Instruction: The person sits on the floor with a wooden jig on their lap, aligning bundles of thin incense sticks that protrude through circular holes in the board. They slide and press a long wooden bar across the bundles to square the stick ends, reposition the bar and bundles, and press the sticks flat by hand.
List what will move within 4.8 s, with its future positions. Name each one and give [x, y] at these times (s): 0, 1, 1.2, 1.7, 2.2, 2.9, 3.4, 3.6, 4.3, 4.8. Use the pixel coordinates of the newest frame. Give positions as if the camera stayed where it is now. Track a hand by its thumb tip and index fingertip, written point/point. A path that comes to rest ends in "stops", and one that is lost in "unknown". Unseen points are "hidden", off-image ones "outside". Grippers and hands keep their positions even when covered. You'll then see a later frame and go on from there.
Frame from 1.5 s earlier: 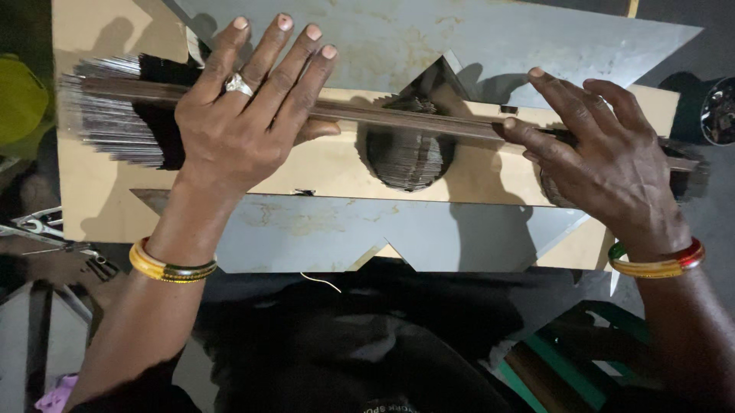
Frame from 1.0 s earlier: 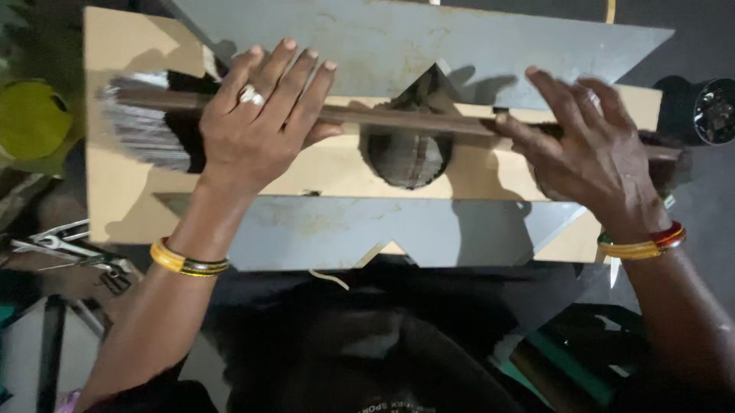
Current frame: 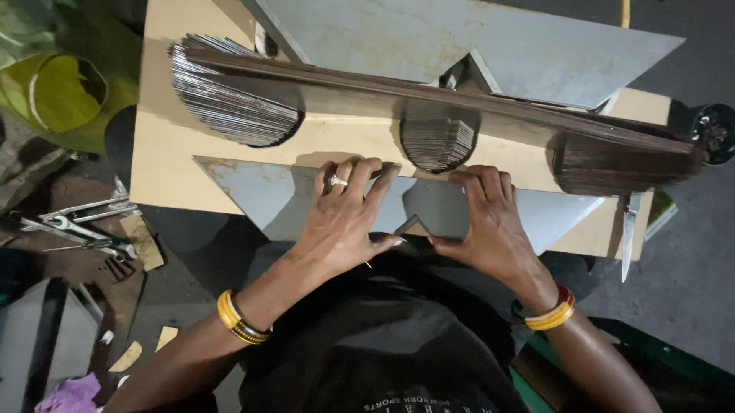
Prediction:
notched grey steel lamination sheet: [416, 200] [402, 138] [405, 119] [408, 112] [430, 96] [446, 97] [445, 103] [444, 103] [440, 110] [439, 111]
left hand: [394, 244]/[393, 167] [184, 74]/[187, 72] [169, 46]/[167, 41] [163, 42]/[135, 34] [160, 68]/[148, 44] [198, 66]/[182, 71] [266, 99]/[261, 20] [292, 99]/[306, 29] [326, 108]/[349, 9] [331, 110]/[356, 4]
right hand: [436, 241]/[454, 177] [500, 181]/[504, 180] [499, 171]/[508, 171] [498, 159]/[504, 164] [502, 130]/[522, 123] [514, 121]/[531, 114] [505, 132]/[536, 74] [506, 129]/[512, 75] [522, 138]/[521, 95] [519, 140]/[522, 97]

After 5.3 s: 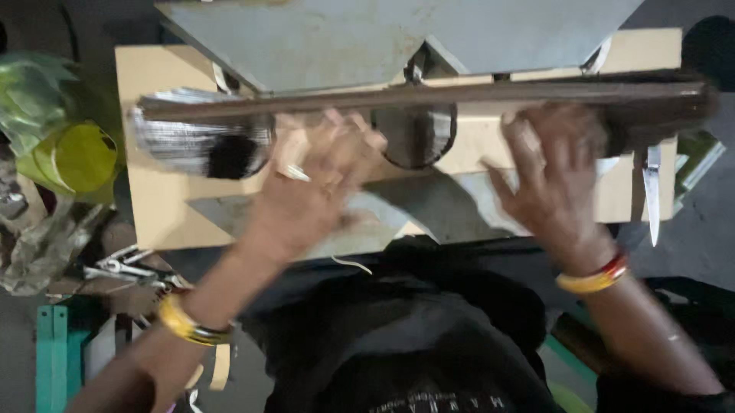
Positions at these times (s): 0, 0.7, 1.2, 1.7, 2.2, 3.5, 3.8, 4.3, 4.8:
notched grey steel lamination sheet: [402, 204] [412, 202] [425, 187] [452, 113] [439, 94] [424, 99] [419, 99] stops
left hand: [370, 214]/[375, 127] [384, 244]/[377, 187] [362, 195]/[408, 181] [442, 107]/[495, 89] [419, 95]/[422, 93] [385, 115]/[370, 34] [375, 116]/[366, 37] [360, 120]/[350, 39] [354, 120]/[348, 39]
right hand: [475, 165]/[494, 109] [432, 237]/[464, 176] [654, 169]/[633, 177] outside/[720, 108] [721, 90]/[711, 81] [605, 122]/[621, 45] [582, 105]/[566, 57] [549, 115]/[535, 68] [542, 113]/[534, 66]

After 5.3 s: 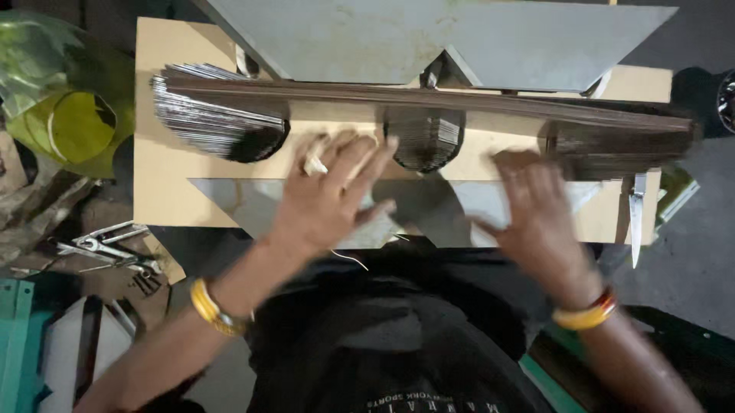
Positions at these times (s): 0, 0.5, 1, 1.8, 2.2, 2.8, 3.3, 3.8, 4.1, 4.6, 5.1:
notched grey steel lamination sheet: [402, 202] [409, 200] [415, 209] [406, 119] [409, 118] [408, 127] [409, 116] [418, 105] stops
left hand: [396, 203]/[397, 135] [387, 245]/[378, 171] [346, 217]/[356, 201] [137, 96]/[111, 71] [130, 81]/[108, 75] [140, 80]/[124, 83] [126, 79]/[115, 60] [137, 102]/[112, 88] [164, 99]/[144, 92] [183, 88]/[165, 90] [285, 117]/[294, 43]
right hand: [465, 210]/[496, 143] [434, 248]/[463, 166] [482, 232]/[494, 220] [484, 192]/[490, 181] [484, 175]/[488, 165] [483, 161]/[483, 151] [483, 146]/[480, 137] [488, 115]/[512, 109] [497, 118]/[521, 116] [492, 115]/[514, 110] [488, 117]/[486, 67]

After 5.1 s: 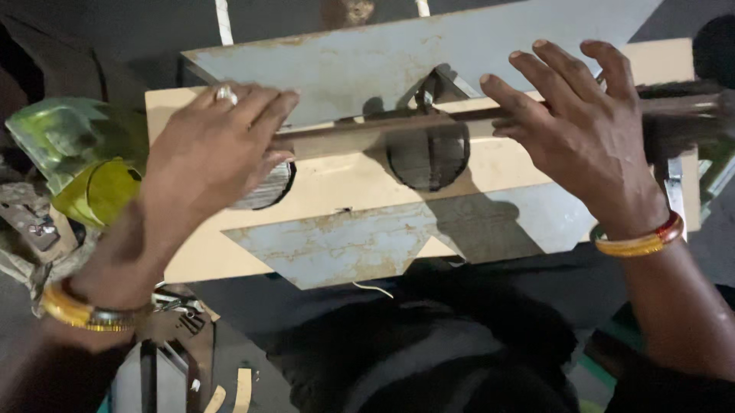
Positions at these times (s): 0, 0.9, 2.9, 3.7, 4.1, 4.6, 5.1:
notched grey steel lamination sheet: [430, 218] [430, 218] [430, 218] [426, 219] [424, 220] [433, 242] [430, 228]
left hand: [293, 161]/[290, 89] [315, 160]/[314, 69] [445, 121]/outside [414, 266]/[397, 196] [413, 274]/[396, 194] [401, 281]/[391, 221] [365, 240]/[382, 226]
right hand: [496, 127]/[485, 79] [518, 133]/[508, 94] [517, 87]/outside [450, 257]/[457, 194] [452, 257]/[454, 196] [454, 268]/[472, 207] [548, 233]/[534, 214]

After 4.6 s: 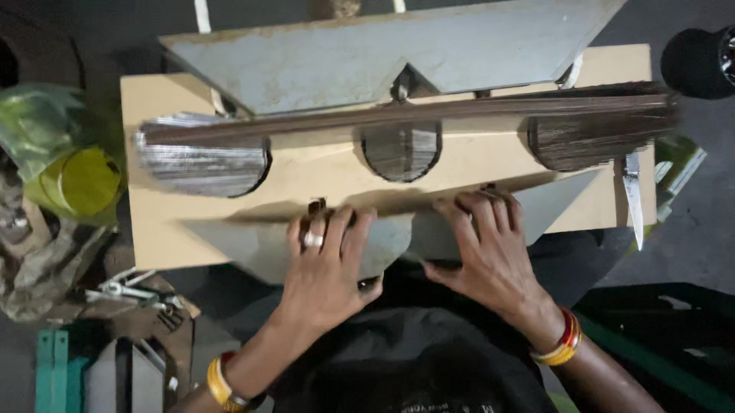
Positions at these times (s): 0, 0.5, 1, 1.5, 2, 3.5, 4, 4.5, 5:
notched grey steel lamination sheet: [408, 235] [410, 219] [448, 126] [442, 125] [433, 112] [405, 142] [408, 127] [406, 118] [403, 119]
left hand: [376, 274]/[366, 214] [341, 233]/[358, 219] [404, 146]/[430, 120] [419, 134]/[453, 113] [406, 113]/[407, 108] [399, 108]/[397, 111] [383, 117]/[379, 119] [376, 128]/[354, 57] [363, 130]/[346, 60]
right hand: [428, 262]/[446, 201] [518, 228]/[506, 209] [719, 96]/[690, 108] [734, 98]/[703, 113] [697, 105]/[682, 92] [644, 122]/[628, 113] [647, 123]/[641, 98] [569, 141]/[529, 98] [547, 137]/[500, 106]

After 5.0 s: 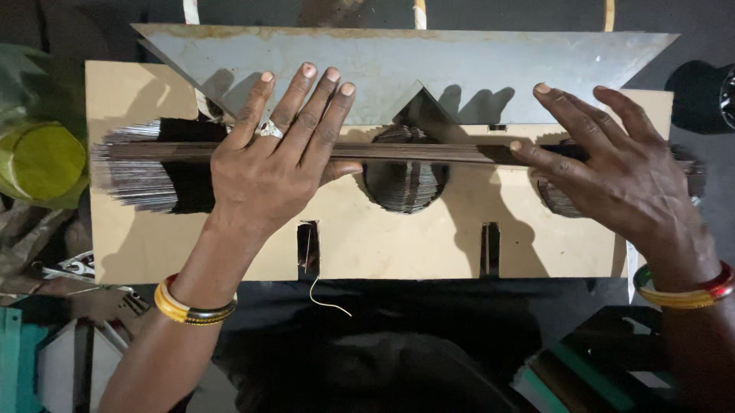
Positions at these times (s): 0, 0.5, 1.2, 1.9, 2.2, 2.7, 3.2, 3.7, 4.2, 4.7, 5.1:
stack of notched grey steel sheets: [420, 57] [420, 57] [420, 57] [417, 58] [417, 55] [420, 45] [450, 88] [392, 246] [393, 238] [399, 245] [396, 246]
left hand: [360, 166]/[349, 88] [351, 165]/[335, 90] [343, 165]/[312, 63] [291, 135]/outside [286, 127]/outside [290, 119]/outside [219, 118]/[276, 1] [270, 305]/[308, 209] [280, 300]/[297, 201] [287, 297]/[300, 199] [365, 314]/[353, 218]
right hand: [552, 183]/[509, 147] [541, 184]/[490, 155] [520, 175]/[526, 85] [501, 144]/outside [494, 146]/outside [506, 136]/outside [601, 187]/[673, 38] [485, 308]/[474, 223] [487, 300]/[473, 213] [471, 303]/[488, 210] [416, 287]/[437, 222]

